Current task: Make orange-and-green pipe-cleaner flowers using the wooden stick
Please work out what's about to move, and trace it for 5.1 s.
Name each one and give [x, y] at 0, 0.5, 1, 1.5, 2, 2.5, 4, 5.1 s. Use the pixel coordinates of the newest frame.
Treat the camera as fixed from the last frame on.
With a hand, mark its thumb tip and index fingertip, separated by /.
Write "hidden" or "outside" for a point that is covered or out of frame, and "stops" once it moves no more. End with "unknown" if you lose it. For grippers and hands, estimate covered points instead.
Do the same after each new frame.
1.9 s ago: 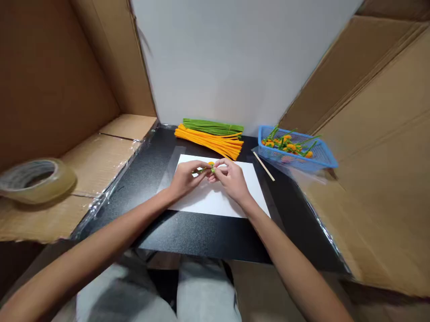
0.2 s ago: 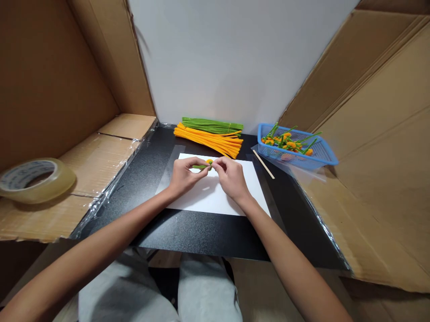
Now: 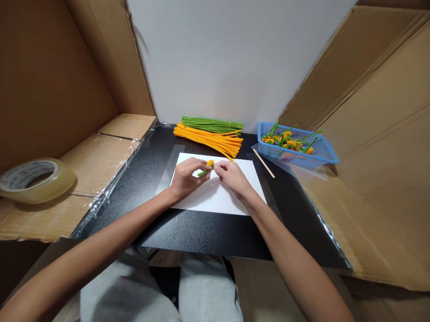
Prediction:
left hand: [211, 171]/[211, 172] [213, 168]/[211, 166] [209, 162]/[209, 156] [211, 167]/[210, 167] [212, 170]/[210, 165] [212, 169]/[209, 166] [207, 165]/[207, 158] [211, 166]/[214, 164]
right hand: [212, 166]/[215, 175] [212, 163]/[213, 165] [212, 163]/[213, 165] [212, 168]/[212, 169] [212, 167]/[213, 170] [211, 163]/[210, 160] [209, 164]/[212, 160] [213, 161]/[213, 157]

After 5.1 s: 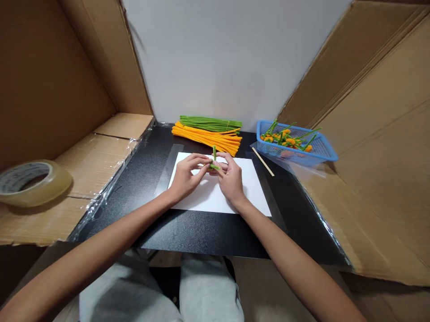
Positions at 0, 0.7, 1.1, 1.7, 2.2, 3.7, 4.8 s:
left hand: [210, 166]/[213, 163] [211, 164]/[206, 160] stops
right hand: [212, 161]/[212, 157] [215, 159]/[216, 163] [213, 160]/[216, 156] [212, 165]/[205, 163] [213, 164]/[208, 164] [213, 162]/[207, 165] [210, 165]/[210, 167]

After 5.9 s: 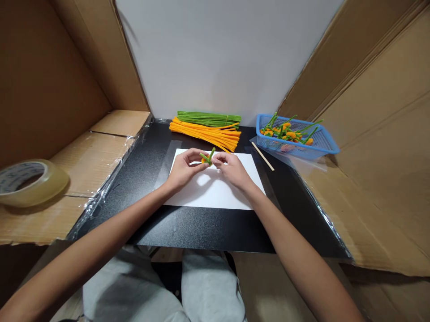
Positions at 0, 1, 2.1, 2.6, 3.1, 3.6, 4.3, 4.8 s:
orange-and-green pipe-cleaner flower: [208, 159] [210, 166] [211, 170] [210, 170] [208, 169] [211, 168] [209, 165] [204, 159]
left hand: [212, 165]/[208, 157] [211, 172]/[210, 162] [211, 164]/[209, 165] [210, 167]/[207, 167] [211, 166]/[208, 167] [207, 166]/[208, 165] [210, 163]/[210, 161] [207, 159]/[206, 156]
right hand: [209, 158]/[213, 163] [212, 170]/[209, 165] [210, 166]/[209, 173] [209, 170]/[204, 176] [212, 169]/[207, 176] [211, 167]/[208, 172] [211, 166]/[208, 169] [208, 165]/[210, 169]

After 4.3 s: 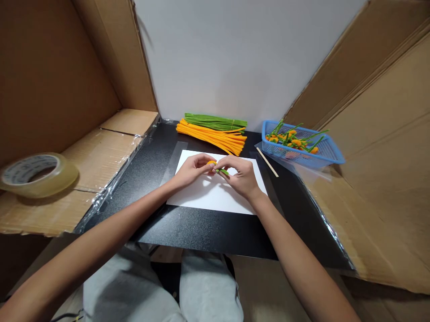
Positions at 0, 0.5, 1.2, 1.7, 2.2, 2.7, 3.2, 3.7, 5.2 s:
left hand: [217, 166]/[216, 163] [213, 161]/[212, 158] [215, 170]/[216, 163] [214, 177]/[213, 173] [216, 170]/[215, 171] [214, 166]/[214, 165] [213, 169]/[207, 159] [217, 164]/[214, 167] [212, 163]/[209, 166]
right hand: [217, 169]/[214, 171] [215, 168]/[217, 171] [213, 173]/[219, 167] [214, 178]/[222, 170] [213, 177]/[216, 171] [213, 175]/[217, 169] [209, 171]/[210, 163] [215, 157]/[213, 158] [216, 166]/[210, 164]

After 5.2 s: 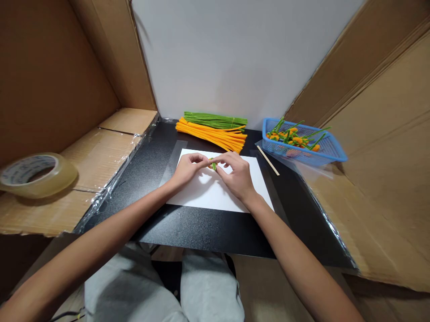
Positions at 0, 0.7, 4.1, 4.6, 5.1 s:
right hand: [216, 164]/[209, 163] [217, 158]/[215, 158] [233, 163]/[226, 157] [234, 146]/[231, 145] [244, 136]/[239, 136]

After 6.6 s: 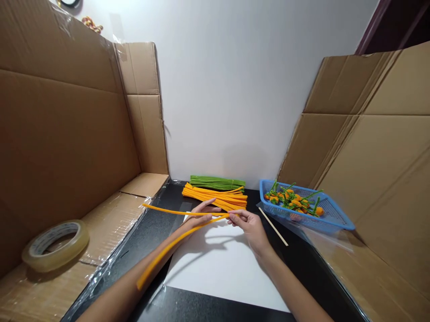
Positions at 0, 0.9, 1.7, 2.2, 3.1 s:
curved orange pipe cleaner: [177, 241] [204, 250] [201, 209] [190, 212] [177, 227]
straighter orange pipe cleaner: [186, 213] [208, 210] [219, 206] [216, 207] [216, 215]
left hand: [212, 215]/[216, 201] [207, 205]/[205, 203] [204, 210]/[208, 208] [194, 211]/[199, 205] [201, 218]/[202, 219]
right hand: [230, 214]/[229, 212] [239, 211]/[240, 215] [238, 212]/[241, 210] [238, 224]/[235, 224] [234, 224]/[232, 227]

